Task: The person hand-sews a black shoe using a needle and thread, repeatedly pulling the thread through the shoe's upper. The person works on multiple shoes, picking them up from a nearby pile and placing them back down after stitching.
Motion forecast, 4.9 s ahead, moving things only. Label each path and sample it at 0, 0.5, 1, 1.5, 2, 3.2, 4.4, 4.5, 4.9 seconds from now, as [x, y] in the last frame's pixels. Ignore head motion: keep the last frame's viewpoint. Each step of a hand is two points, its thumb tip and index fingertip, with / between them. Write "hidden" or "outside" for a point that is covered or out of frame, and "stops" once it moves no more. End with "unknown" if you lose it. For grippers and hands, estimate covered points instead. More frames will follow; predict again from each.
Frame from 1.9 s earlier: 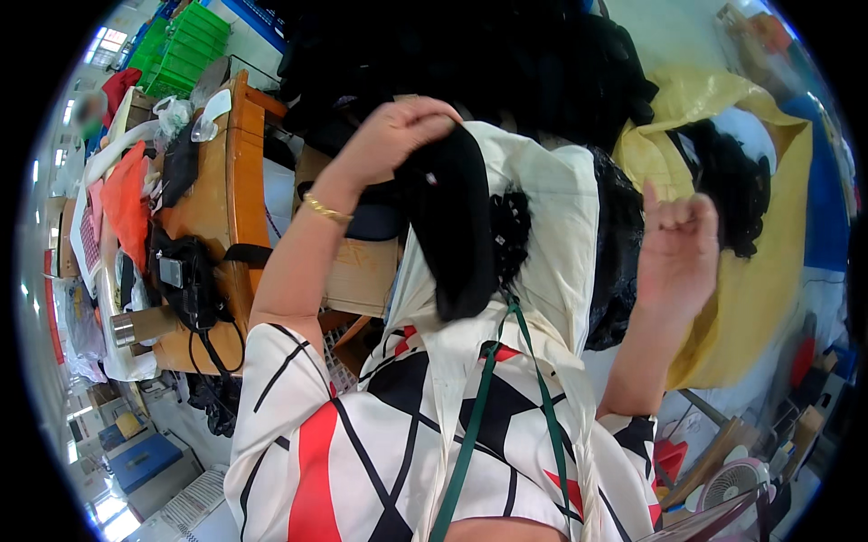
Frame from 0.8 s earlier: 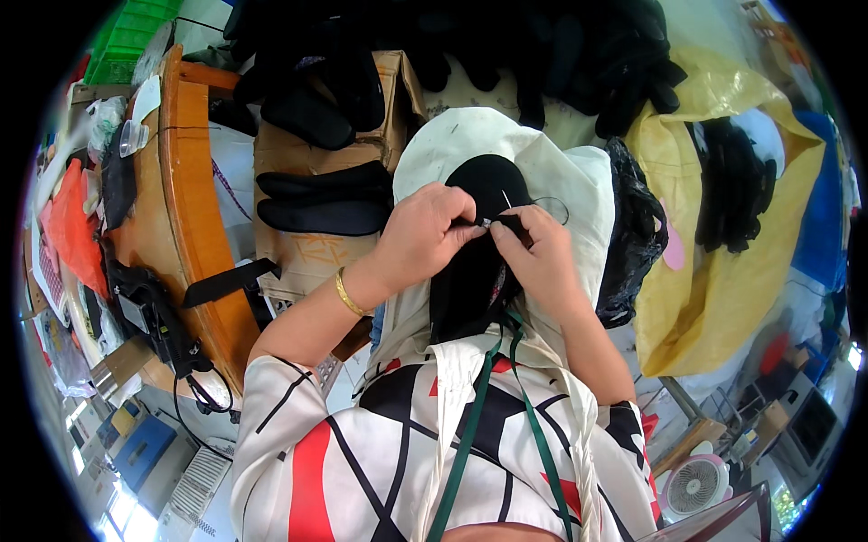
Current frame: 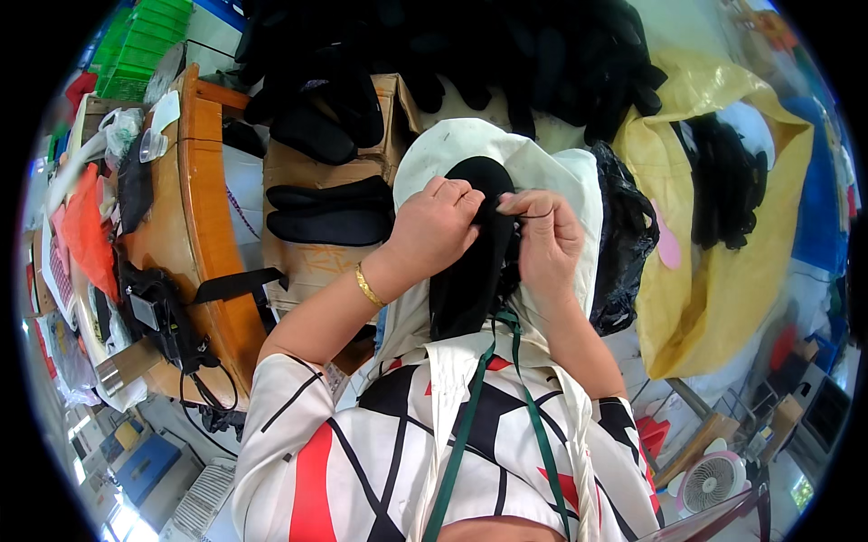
sewing needle with black thread: [502, 199] [473, 270] [479, 440] [471, 220] [468, 221] [471, 215] [548, 190] [615, 209] [531, 201]
left hand: [472, 229]/[481, 198] [465, 224]/[480, 201] [503, 214]/[476, 200] [463, 203]/[447, 208] [461, 202]/[444, 210] [463, 199]/[459, 207] [471, 200]/[457, 212] [471, 200]/[457, 213] [474, 201]/[463, 186]
right hand: [538, 198]/[526, 215] [484, 289]/[486, 294] [501, 430]/[489, 424] [478, 241]/[474, 240] [474, 241]/[472, 237] [476, 235]/[484, 230] [562, 179]/[553, 191] [638, 192]/[634, 201] [541, 216]/[543, 207]

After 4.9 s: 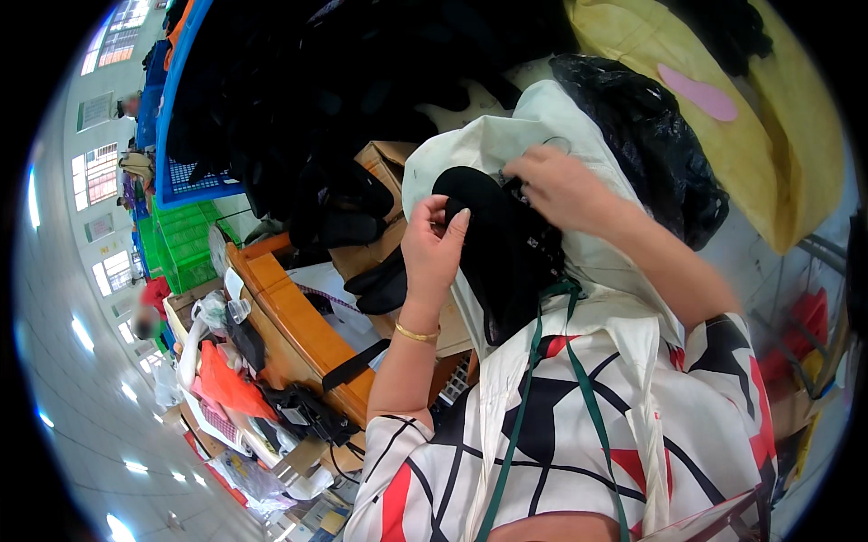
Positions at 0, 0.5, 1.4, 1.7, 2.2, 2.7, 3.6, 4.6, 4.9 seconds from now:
black shoe: [494, 251] [497, 256] [485, 269] [528, 321] [525, 326] [536, 320] [536, 317] [541, 288] [542, 289]
sewing needle with black thread: [509, 173] [461, 167] [479, 239] [542, 294] [542, 284] [575, 285] [636, 223] [651, 245] [712, 354]
left hand: [462, 210]/[449, 203] [477, 237]/[460, 208] [472, 223]/[476, 199] [534, 267]/[540, 260] [544, 270]/[536, 286] [537, 275]/[537, 285] [531, 287]/[531, 290] [548, 267]/[533, 268] [555, 269]/[539, 269]
right hand: [528, 180]/[523, 171] [460, 152]/[458, 169] [504, 228]/[512, 264] [548, 292]/[550, 314] [553, 300]/[554, 298] [586, 280]/[579, 275] [635, 193]/[631, 198] [658, 225]/[655, 234] [733, 345]/[722, 340]

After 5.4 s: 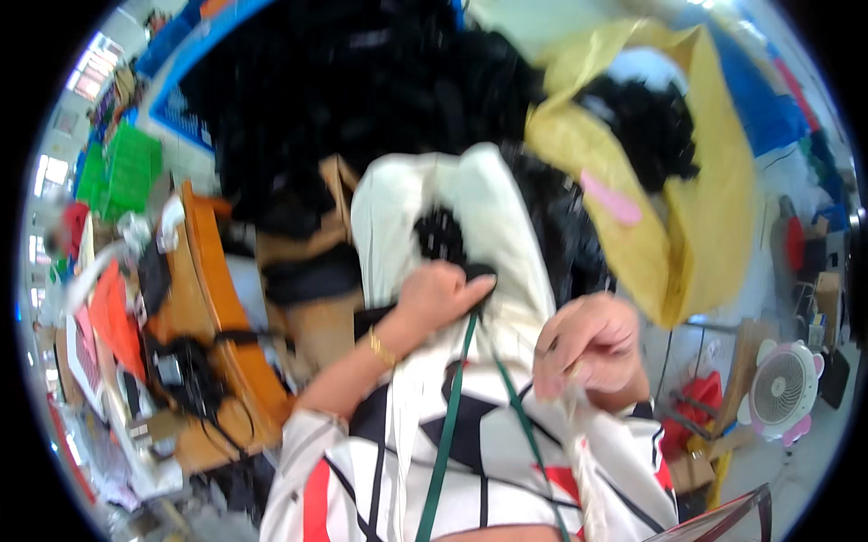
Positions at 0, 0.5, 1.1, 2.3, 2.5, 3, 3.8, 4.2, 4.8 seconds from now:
black shoe: [437, 298] [427, 317] [421, 321] [422, 301] [437, 304] [449, 297] [436, 311] [437, 310] [429, 307]
sewing needle with black thread: [545, 352] [456, 289] [448, 279] [605, 184] [571, 189] [540, 205] [492, 231] [492, 231] [485, 253]
left hand: [481, 285]/[451, 296] [446, 293]/[439, 296] [448, 291]/[443, 296] [455, 277]/[447, 282] [455, 271]/[450, 272] [457, 267]/[454, 266] [449, 274]/[447, 275] [450, 272]/[449, 276] [449, 286]/[443, 286]
right hand: [572, 372]/[563, 364] [470, 292]/[469, 288] [453, 275]/[455, 274] [612, 183]/[608, 189] [575, 188]/[577, 185] [482, 313]/[503, 301] [475, 290]/[487, 283] [472, 288]/[487, 284] [459, 297]/[471, 286]

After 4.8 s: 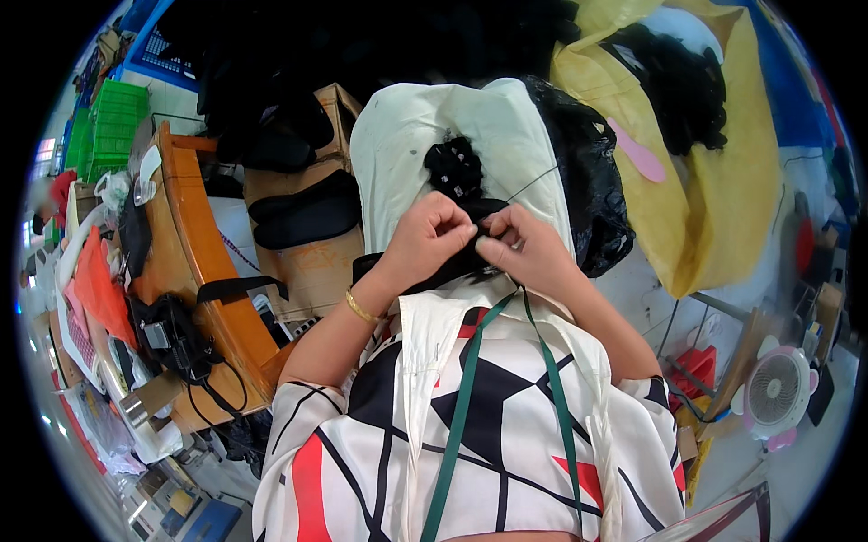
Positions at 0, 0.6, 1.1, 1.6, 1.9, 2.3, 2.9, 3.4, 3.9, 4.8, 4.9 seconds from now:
black shoe: [445, 255] [454, 243] [444, 208] [533, 131] hidden hidden hidden hidden hidden hidden hidden
sewing needle with black thread: [515, 198] [653, 178] hidden hidden hidden hidden hidden hidden hidden [490, 258] [485, 265]
small black bow with rhinestone: hidden hidden hidden hidden hidden hidden [470, 198] [493, 180] [473, 223] [480, 271] [482, 279]
left hand: [470, 232]/[463, 231] [459, 252]/[451, 245] [443, 237]/[443, 228] [442, 179]/[436, 171] [432, 165]/[440, 154] [448, 177]/[445, 173] [460, 212]/[457, 201] [488, 214]/[484, 208] [470, 238]/[477, 225] [456, 270]/[463, 257] [461, 279]/[467, 264]
right hand: [481, 247]/[495, 234] [678, 182]/[672, 183] [491, 208]/[506, 208] [637, 143]/[611, 139] [619, 158]/[603, 156] [536, 175]/[536, 191] [496, 177]/[494, 188] [506, 181]/[510, 184] [492, 211]/[504, 227] [508, 253]/[499, 252] [505, 268]/[495, 264]

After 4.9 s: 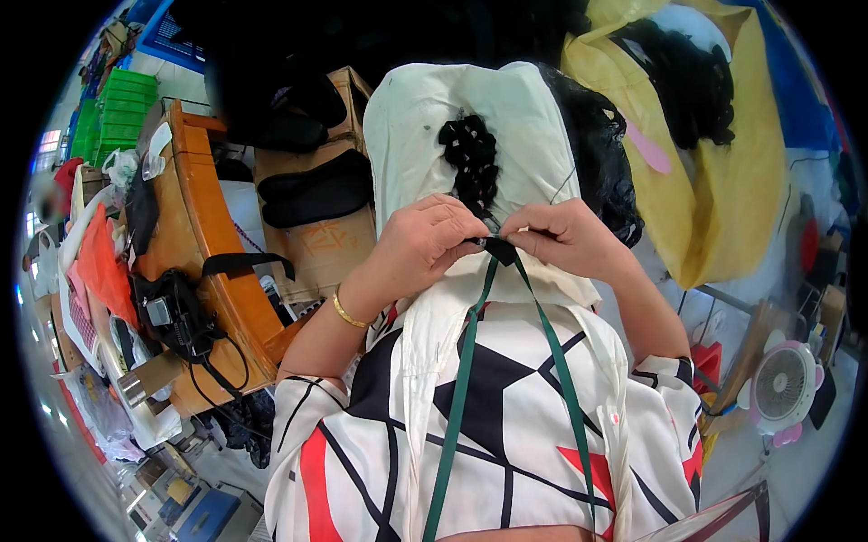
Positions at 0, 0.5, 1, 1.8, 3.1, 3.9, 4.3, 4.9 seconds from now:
black shoe: hidden hidden hidden hidden hidden [240, 87] [260, 98] [280, 55]
sewing needle with black thread: [499, 234] [494, 247] [490, 263] hidden hidden [467, 145] [473, 148] [496, 135]
small black bow with rhinestone: [496, 248] [496, 260] [496, 276] [521, 240] [449, 199] [444, 155] [450, 155] [447, 173]
left hand: [475, 249]/[482, 231] [477, 257]/[486, 239] [480, 274]/[487, 256] [503, 256]/[502, 245] [470, 209]/[467, 196] [437, 143]/[437, 141] [260, 99]/[271, 102] [315, 94]/[309, 74]
right hand: [519, 238]/[510, 234] [525, 252]/[505, 247] [506, 260]/[495, 258] [525, 225]/[520, 228] [467, 191]/[468, 195] [470, 153]/[470, 146] [472, 154]/[476, 149] [497, 139]/[494, 138]

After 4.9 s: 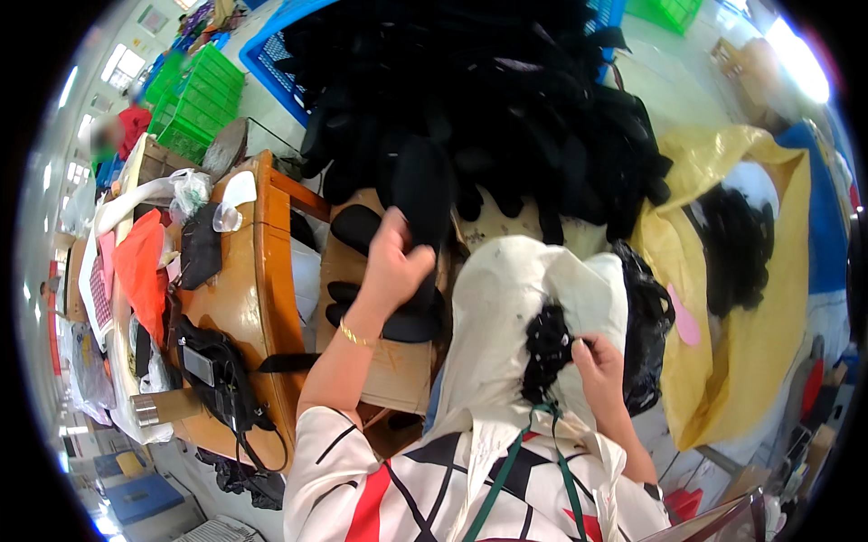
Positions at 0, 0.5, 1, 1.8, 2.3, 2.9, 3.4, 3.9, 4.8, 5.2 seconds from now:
black shoe: [419, 217] [512, 381] [513, 376] [515, 378] [516, 377] [524, 380] [594, 370] [574, 358] [575, 350] [577, 350]
sewing needle with black thread: [575, 339] [536, 360] [527, 371] [522, 378] [521, 380] [553, 377] [579, 374] [671, 374] [553, 380] [555, 380]
small black bow with rhinestone: [524, 359] [519, 376] [513, 387] [511, 394] [511, 392] hidden hidden [535, 375] [538, 384] [542, 386]
left hand: [428, 247]/[427, 221] [519, 396]/[520, 375] [511, 366]/[509, 364] [511, 371]/[507, 367] [508, 369]/[507, 367] [520, 385]/[519, 386] [556, 372]/[562, 360] [548, 383]/[538, 371] [537, 371]/[538, 369] [541, 373]/[543, 369]
right hand: [575, 345]/[572, 340] [531, 380]/[531, 374] [536, 383]/[531, 382] [529, 385]/[525, 386] [526, 387]/[526, 382] [530, 379]/[535, 372] [591, 362]/[584, 365] [690, 366]/[687, 368] [563, 391]/[560, 384] [565, 391]/[561, 384]

